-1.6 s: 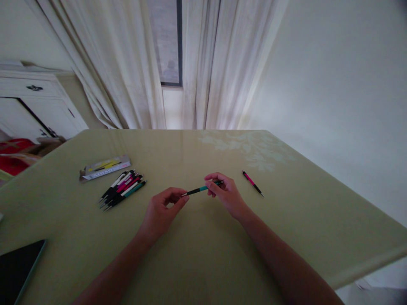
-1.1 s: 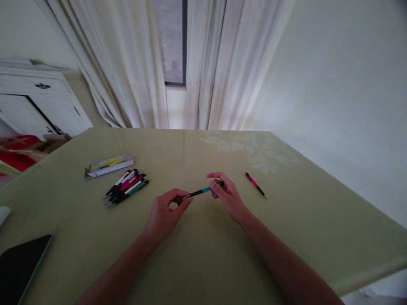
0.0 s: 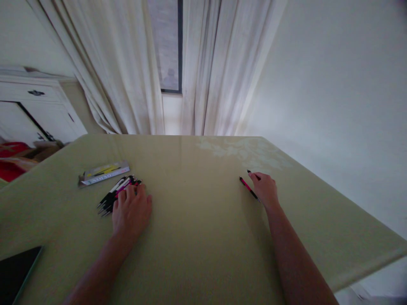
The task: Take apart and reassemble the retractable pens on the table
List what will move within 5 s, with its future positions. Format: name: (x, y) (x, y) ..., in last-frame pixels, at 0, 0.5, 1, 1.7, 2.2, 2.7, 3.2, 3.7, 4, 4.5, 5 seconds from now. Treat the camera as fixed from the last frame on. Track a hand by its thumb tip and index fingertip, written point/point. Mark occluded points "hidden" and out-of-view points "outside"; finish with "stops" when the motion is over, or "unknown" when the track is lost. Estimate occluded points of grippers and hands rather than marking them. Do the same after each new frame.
teal retractable pen: (256, 179) (256, 183) (256, 188) stops
teal pen barrel with clicker: (152, 198) (175, 202) (197, 206) (200, 201) (198, 203) (197, 204) (198, 204) (205, 195) (213, 188) (218, 188) (223, 188)
black pen grip section: (137, 208) (160, 210) (180, 212) (184, 203) (181, 205) (179, 208) (181, 209) hidden hidden hidden (178, 205)
thin ink refill: hidden hidden hidden hidden hidden hidden hidden (182, 201) (178, 196) (187, 200) (193, 200)
left hand: (148, 195)/(144, 189) (140, 193)/(140, 191) (188, 210)/(190, 208) (180, 203)/(182, 208) (184, 206)/(183, 209) (185, 207)/(183, 210) (185, 208)/(185, 210) (179, 202)/(183, 202) (175, 199)/(179, 198) (180, 204)/(187, 201) (183, 205)/(186, 203)
right hand: (250, 173)/(248, 177) (247, 175)/(247, 177) (192, 211)/(189, 210) (197, 203)/(197, 207) (195, 204)/(195, 206) (194, 205)/(193, 206) (195, 206)/(193, 205) (202, 197)/(200, 196) (210, 190)/(208, 187) (216, 185)/(216, 184) (199, 199)/(200, 202)

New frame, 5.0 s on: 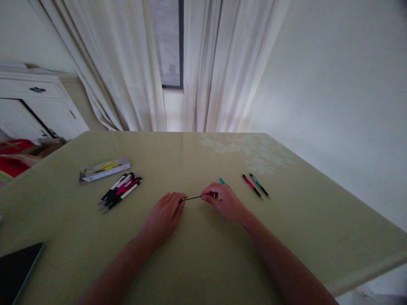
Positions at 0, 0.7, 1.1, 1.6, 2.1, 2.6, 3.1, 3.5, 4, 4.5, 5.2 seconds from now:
black pen grip section: (180, 202) (177, 201) (178, 204) (179, 206) (180, 207) (182, 207) (184, 202) (185, 201) (200, 190) (215, 186) (214, 185)
thin ink refill: (195, 197) (199, 194) (218, 178) (200, 192) stops
left hand: (185, 202)/(188, 200) (184, 200)/(184, 202) (185, 201)/(184, 204) (188, 203)/(186, 207) (188, 205)/(186, 207) (190, 206)/(190, 209) (189, 206)/(195, 197) (188, 202)/(193, 197) (187, 198)/(188, 191) (189, 202)/(188, 208) (188, 209)/(181, 224)
right hand: (201, 196)/(201, 199) (208, 190)/(209, 193) (223, 177)/(225, 178) (206, 197)/(208, 199) (204, 197)/(208, 199) (194, 206)/(195, 207) (211, 191)/(212, 192) (210, 188)/(212, 191) (205, 194)/(206, 196) (219, 185)/(222, 188) (224, 176)/(231, 185)

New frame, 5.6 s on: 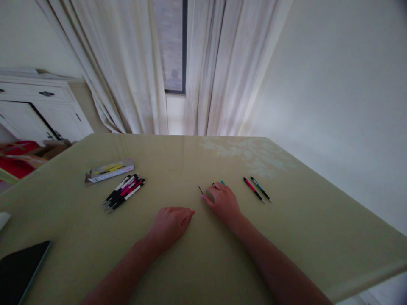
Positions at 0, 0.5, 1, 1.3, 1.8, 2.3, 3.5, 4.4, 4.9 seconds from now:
black pen grip section: (214, 186) (214, 186) (214, 186) (214, 186) (214, 186) (214, 186) (213, 185) (185, 183) (179, 188)
thin ink refill: (203, 194) (194, 205) (192, 207) (207, 188) (198, 196) (194, 201) (215, 178) (207, 186) (204, 188)
left hand: (193, 213)/(182, 227) (189, 209)/(184, 219) (186, 203)/(184, 207) (191, 208)/(198, 200) (188, 209)/(193, 208) (184, 199)/(188, 201) (188, 208)/(195, 199) (185, 203)/(189, 190) (171, 202)/(185, 194)
right hand: (203, 196)/(206, 193) (198, 205)/(198, 206) (197, 206)/(197, 207) (210, 189)/(208, 194) (200, 198)/(201, 201) (199, 201)/(199, 204) (215, 181)/(213, 185) (207, 186)/(205, 189) (205, 189)/(204, 193)

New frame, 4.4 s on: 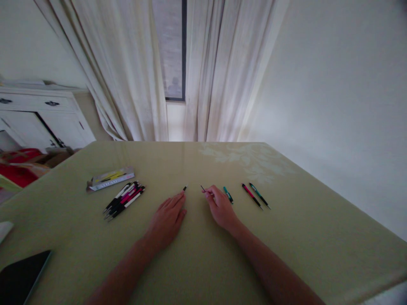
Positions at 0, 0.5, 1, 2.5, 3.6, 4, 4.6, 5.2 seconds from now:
teal pen barrel with clicker: (228, 194) (228, 194) (228, 194) (207, 204) (201, 207) (201, 208) (200, 207) (203, 206)
black pen grip section: (184, 190) (179, 195) (178, 203) (181, 211) (183, 211) (184, 213) (183, 209) (186, 207)
thin ink refill: (206, 192) (204, 194) (196, 203) (190, 207) hidden hidden hidden hidden
left hand: (185, 210)/(188, 197) (171, 209)/(185, 201) (182, 203)/(186, 200) (187, 211)/(192, 209) (190, 213)/(192, 211) (191, 214)/(192, 212) (186, 207)/(189, 205) (185, 208)/(184, 201)
right hand: (206, 193)/(205, 195) (205, 196)/(204, 199) (199, 204)/(198, 206) (204, 205)/(198, 203) (195, 212)/(197, 204) (194, 214)/(195, 206) (194, 211)/(194, 209) (196, 207)/(195, 207)

